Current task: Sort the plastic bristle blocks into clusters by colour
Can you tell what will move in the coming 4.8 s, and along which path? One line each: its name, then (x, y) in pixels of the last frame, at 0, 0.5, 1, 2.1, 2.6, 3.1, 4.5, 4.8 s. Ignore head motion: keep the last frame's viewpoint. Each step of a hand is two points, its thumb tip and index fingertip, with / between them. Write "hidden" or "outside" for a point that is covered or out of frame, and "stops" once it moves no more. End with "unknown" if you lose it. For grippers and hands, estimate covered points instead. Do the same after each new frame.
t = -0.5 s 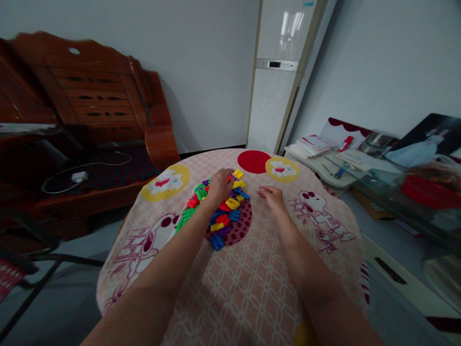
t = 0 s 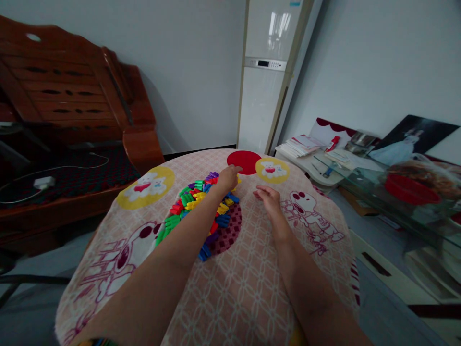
yellow bristle block: (238, 179) (244, 200) (255, 196) (251, 191) (251, 191) (251, 191) hidden hidden
yellow bristle block: hidden (224, 187) (224, 187) (228, 186) (243, 192) (253, 185) (253, 189) hidden
yellow bristle block: hidden hidden (222, 208) (222, 208) (222, 208) (222, 208) (250, 197) (252, 193)
left hand: (236, 179)/(242, 173) (241, 197)/(249, 184) (222, 187)/(225, 182) (223, 188)/(225, 182) (241, 190)/(242, 190) (235, 190)/(237, 189) (224, 208)/(226, 206) (225, 204)/(226, 204)
right hand: (257, 190)/(255, 187) (247, 199)/(246, 197) (259, 196)/(256, 195) (258, 193)/(259, 187) (250, 189)/(245, 184) (257, 188)/(256, 189) (249, 203)/(250, 197) (254, 196)/(253, 196)

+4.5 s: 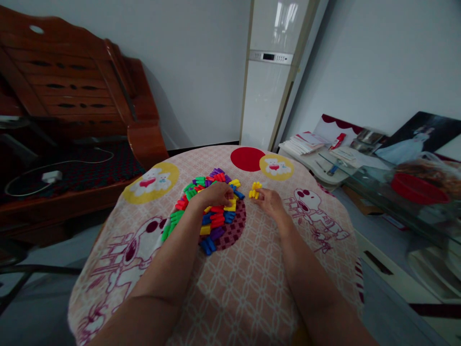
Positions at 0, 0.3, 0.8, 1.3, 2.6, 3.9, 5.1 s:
yellow bristle block: (230, 206) (231, 202) (238, 200) (238, 200) (244, 201) (264, 185) hidden
left hand: (228, 204)/(230, 203) (229, 201)/(230, 200) (230, 183)/(233, 179) (235, 187)/(236, 182) (242, 201)/(241, 200) (227, 179)/(230, 178) (234, 186)/(233, 188)
right hand: (253, 199)/(254, 194) (258, 193)/(257, 193) (264, 189)/(263, 190) (265, 189)/(263, 188) (258, 194)/(258, 193) (265, 188)/(266, 190) (264, 185)/(262, 188)

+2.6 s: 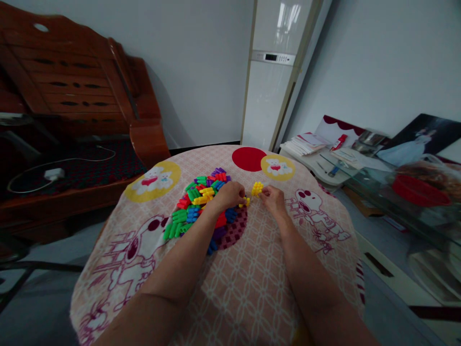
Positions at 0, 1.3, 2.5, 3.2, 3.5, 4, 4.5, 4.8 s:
yellow bristle block: (246, 201) (266, 185) hidden hidden hidden hidden hidden hidden
yellow bristle block: hidden (237, 200) hidden (264, 185) (268, 193) (265, 191) (265, 191) hidden
yellow bristle block: hidden hidden hidden hidden hidden (210, 192) (217, 182) (251, 193)
left hand: (243, 201)/(243, 200) (229, 179)/(231, 177) (236, 186)/(234, 188) (243, 181)/(243, 177) (223, 172)/(223, 169) (206, 192)/(205, 192) (219, 187)/(219, 181) (247, 197)/(251, 190)
right hand: (259, 194)/(259, 193) (266, 188)/(267, 190) (265, 185)/(264, 188) (268, 183)/(267, 184) (274, 188)/(271, 191) (274, 185)/(271, 186) (273, 182)/(271, 182) (256, 189)/(254, 188)

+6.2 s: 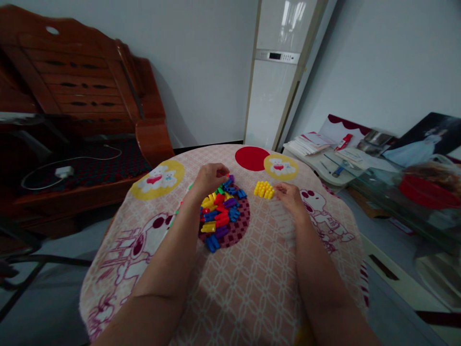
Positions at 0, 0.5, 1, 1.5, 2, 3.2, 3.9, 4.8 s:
yellow bristle block: (208, 201) (209, 200) (231, 190) (256, 207) (257, 211) (271, 198) stops
yellow bristle block: hidden hidden hidden hidden hidden (221, 201) (230, 197) (257, 201)
left hand: (226, 180)/(229, 176) (207, 203)/(211, 197) (233, 188)/(233, 183) (259, 201)/(258, 191) (261, 210)/(259, 200) (222, 192)/(227, 193) (227, 191)/(229, 190) (254, 208)/(256, 197)
right hand: (276, 191)/(272, 189) (268, 187)/(265, 188) (264, 187)/(262, 186) (263, 207)/(258, 204) (263, 214)/(264, 212) (280, 201)/(278, 202) (280, 193)/(280, 196) (279, 191)/(279, 194)

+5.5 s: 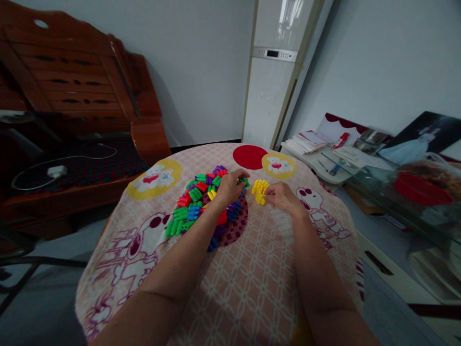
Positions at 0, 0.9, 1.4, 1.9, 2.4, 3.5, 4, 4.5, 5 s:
yellow bristle block: (212, 194) (213, 196) (233, 188) (253, 195) (256, 194) (259, 197) hidden hidden hidden
yellow bristle block: hidden hidden (209, 206) (209, 206) (209, 206) (235, 184) (254, 184) (255, 185) hidden
yellow bristle block: (208, 226) (208, 226) (208, 226) (208, 226) (208, 226) (208, 226) (208, 226) (208, 226) (210, 216)
green bristle block: (245, 182) (217, 181) hidden hidden hidden hidden hidden hidden hidden
left hand: (242, 185)/(249, 178) (212, 195)/(211, 194) (230, 185)/(231, 184) (250, 193)/(252, 194) (250, 195)/(256, 191) (231, 182)/(234, 179) (248, 182)/(251, 179) (236, 183)/(239, 181) (206, 218)/(211, 215)
right hand: (266, 199)/(264, 201) (269, 190)/(269, 190) (267, 189)/(266, 191) (262, 193)/(259, 194) (258, 194)/(258, 192) (273, 182)/(272, 183) (277, 182)/(275, 183) (280, 183)/(278, 183) (280, 184)/(279, 184)

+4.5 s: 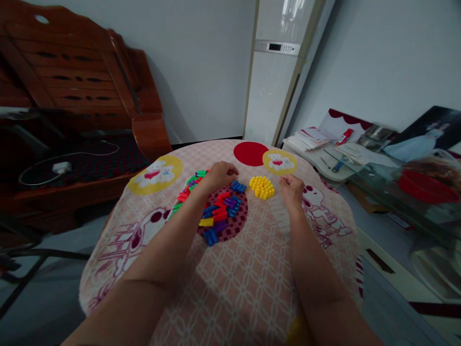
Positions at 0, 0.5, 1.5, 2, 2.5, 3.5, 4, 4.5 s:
yellow bristle block: (206, 222) (210, 212) (253, 191) (252, 190) hidden hidden hidden hidden
blue bristle block: (238, 186) (238, 186) (238, 186) (238, 186) (238, 186) (238, 186) (241, 189) (247, 182)
left hand: (235, 179)/(238, 177) (206, 214)/(211, 211) (249, 183)/(249, 185) (218, 171)/(219, 166) (192, 181)/(191, 180) (226, 191)/(233, 178) (233, 192)/(237, 183) (249, 190)/(251, 182)
right hand: (280, 179)/(278, 180) (281, 180)/(280, 180) (281, 181)/(279, 182) (280, 182)/(279, 183) (237, 197)/(232, 198) (261, 180)/(258, 183) (261, 180)/(258, 183) (250, 185)/(250, 185)

